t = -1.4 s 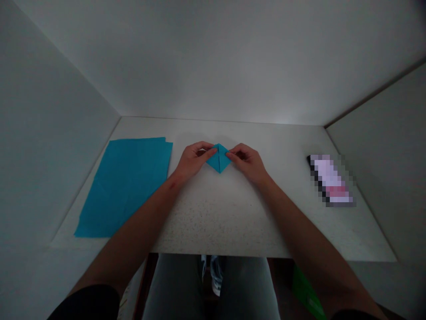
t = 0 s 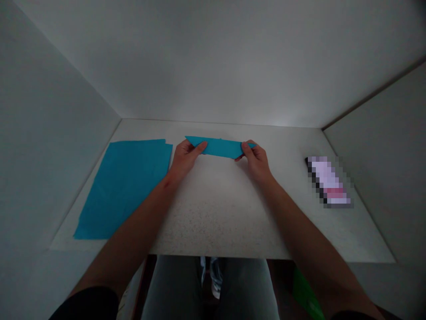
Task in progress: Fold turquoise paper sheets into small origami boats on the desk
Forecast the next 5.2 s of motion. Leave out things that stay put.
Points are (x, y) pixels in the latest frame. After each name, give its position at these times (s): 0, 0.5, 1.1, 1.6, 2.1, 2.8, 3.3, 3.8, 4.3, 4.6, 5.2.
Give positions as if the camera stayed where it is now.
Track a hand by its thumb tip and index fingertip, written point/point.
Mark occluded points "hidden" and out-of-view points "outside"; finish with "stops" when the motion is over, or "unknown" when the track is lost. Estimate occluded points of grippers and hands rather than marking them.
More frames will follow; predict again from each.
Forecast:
turquoise origami boat: (220, 148) (218, 146) (219, 142) (279, 125) (281, 134) (285, 136) stops
turquoise paper sheet: (125, 186) (125, 186) (125, 186) (125, 186) (125, 186) (125, 186) (124, 185) (164, 137) (215, 196) (222, 182) (225, 154)
left hand: (207, 142)/(202, 147) (191, 132)/(193, 146) (183, 130)/(192, 131) (178, 130)/(188, 136) (181, 129)/(189, 136) (141, 249)/(139, 223) (115, 229)/(125, 217) (113, 76)/(127, 91) (209, 149)/(207, 150) (202, 140)/(200, 133) (207, 151)/(196, 132)
right hand: (243, 142)/(240, 153) (245, 142)/(242, 149) (243, 150)/(239, 149) (302, 137)/(298, 137) (280, 138)/(280, 143) (241, 154)/(247, 161) (241, 153)/(248, 160) (249, 146)/(245, 152) (241, 155)/(235, 154) (238, 159)/(240, 164) (250, 145)/(247, 138)

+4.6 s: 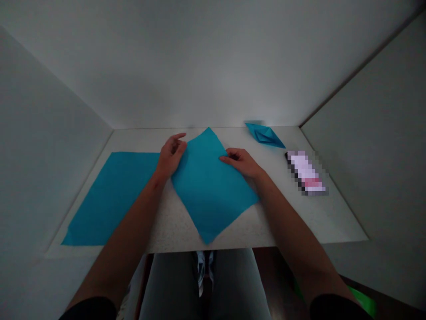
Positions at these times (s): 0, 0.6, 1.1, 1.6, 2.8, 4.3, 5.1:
turquoise paper sheet: (211, 181) (212, 156) (214, 146) (214, 163) (210, 167) stops
left hand: (187, 143)/(186, 138) (193, 153)/(183, 137) (186, 147)/(184, 142) (184, 144)/(187, 146) (202, 163)/(200, 157) (197, 176)/(203, 165) (196, 165)/(187, 160)
right hand: (220, 158)/(225, 163) (230, 145)/(230, 139) (234, 143)/(232, 140) (235, 145)/(231, 145) (221, 153)/(221, 159) (219, 173)/(213, 165) (225, 167)/(230, 163)

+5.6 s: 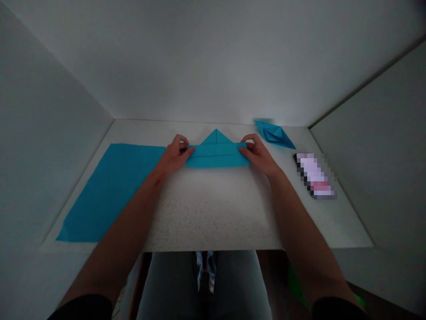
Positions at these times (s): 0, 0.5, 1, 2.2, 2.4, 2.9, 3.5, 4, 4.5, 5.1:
turquoise paper sheet: (216, 151) (218, 141) (219, 143) (221, 146) (221, 148) (220, 147) (213, 146) (212, 148) (215, 151) (219, 150)
left hand: (194, 148)/(188, 145) (191, 149)/(195, 138) (194, 142)/(188, 146) (194, 147)/(196, 143) (196, 148)/(196, 149) (197, 147)/(197, 143) (192, 142)/(188, 141) (192, 143)/(189, 142) (194, 144)/(193, 142) (193, 149)/(195, 139)
right hand: (238, 148)/(243, 143) (248, 144)/(240, 137) (245, 142)/(250, 147) (242, 142)/(245, 144) (241, 142)/(248, 148) (242, 142)/(244, 145) (240, 149)/(239, 145) (238, 152)/(239, 146) (239, 146)/(244, 148) (239, 148)/(240, 141)

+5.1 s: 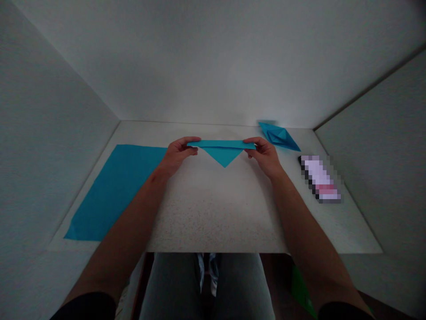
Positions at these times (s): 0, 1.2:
turquoise paper sheet: (223, 151) (220, 139)

